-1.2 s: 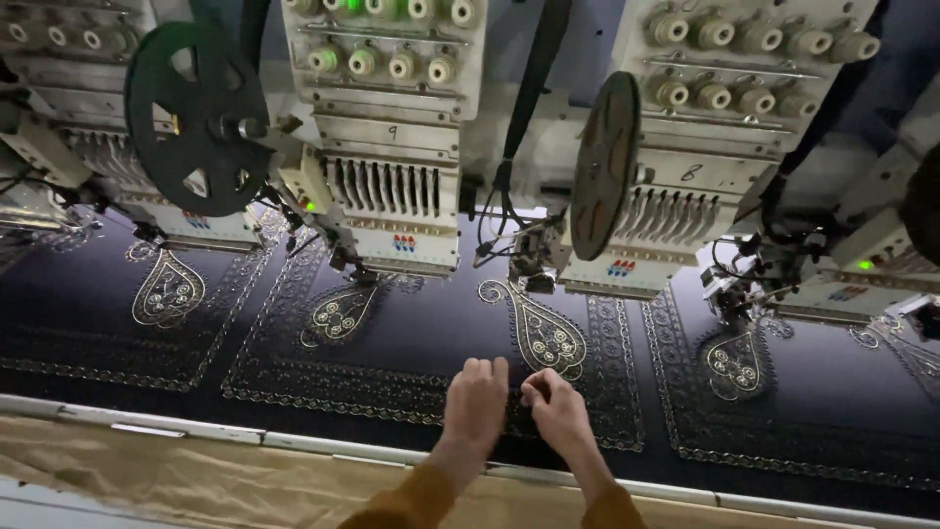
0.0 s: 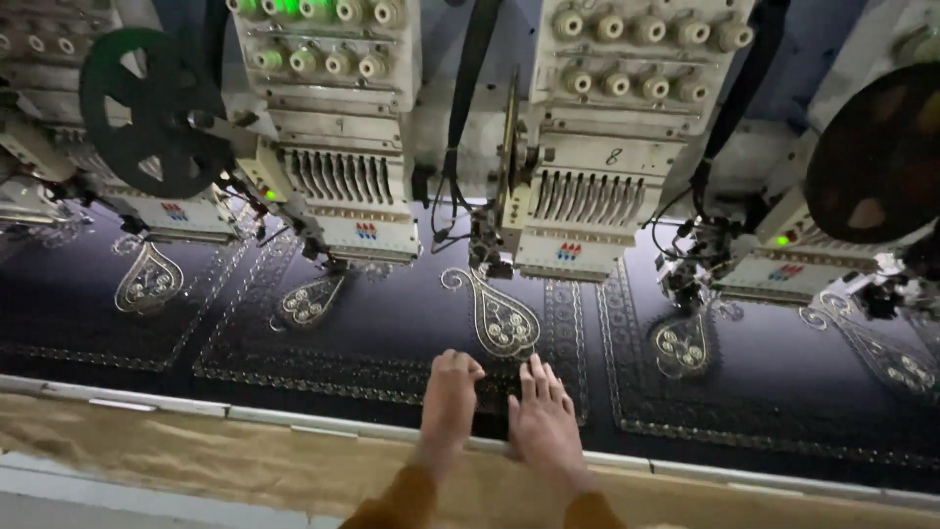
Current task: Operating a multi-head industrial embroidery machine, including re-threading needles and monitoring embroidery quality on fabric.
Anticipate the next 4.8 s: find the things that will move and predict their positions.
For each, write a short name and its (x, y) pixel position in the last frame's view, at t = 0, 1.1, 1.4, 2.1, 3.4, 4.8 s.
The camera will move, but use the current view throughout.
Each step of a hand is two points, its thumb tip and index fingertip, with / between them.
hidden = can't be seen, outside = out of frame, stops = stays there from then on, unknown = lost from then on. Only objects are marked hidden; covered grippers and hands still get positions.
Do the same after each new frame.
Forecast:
left hand: (477, 369)/(478, 373) (461, 354)/(465, 358) (428, 359)/(434, 361) (406, 358)/(405, 362) (262, 313)/(263, 305) (266, 307)/(264, 310)
right hand: (510, 399)/(522, 367) (504, 388)/(506, 370) (481, 363)/(479, 356) (491, 354)/(490, 354) (274, 346)/(294, 308) (376, 269)/(382, 270)

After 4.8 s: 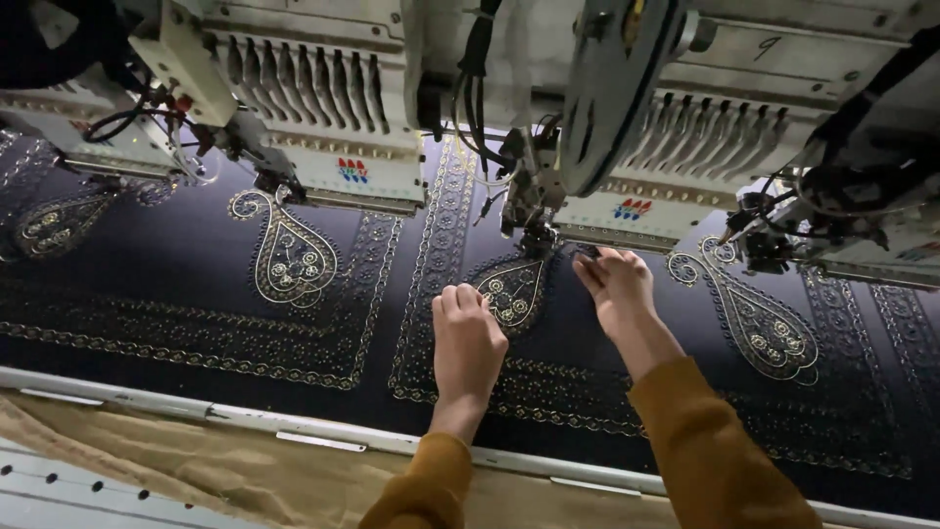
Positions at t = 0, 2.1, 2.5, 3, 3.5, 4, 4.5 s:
left hand: (486, 308)/(482, 312) (458, 346)/(457, 332) (481, 355)/(478, 349) (476, 373)/(487, 341) (490, 367)/(497, 341) (408, 333)/(403, 329) (358, 296)/(361, 293)
right hand: (598, 252)/(603, 253) (552, 383)/(565, 359) (513, 398)/(540, 350) (538, 409)/(555, 360) (553, 409)/(562, 361) (476, 375)/(472, 340) (409, 331)/(411, 324)

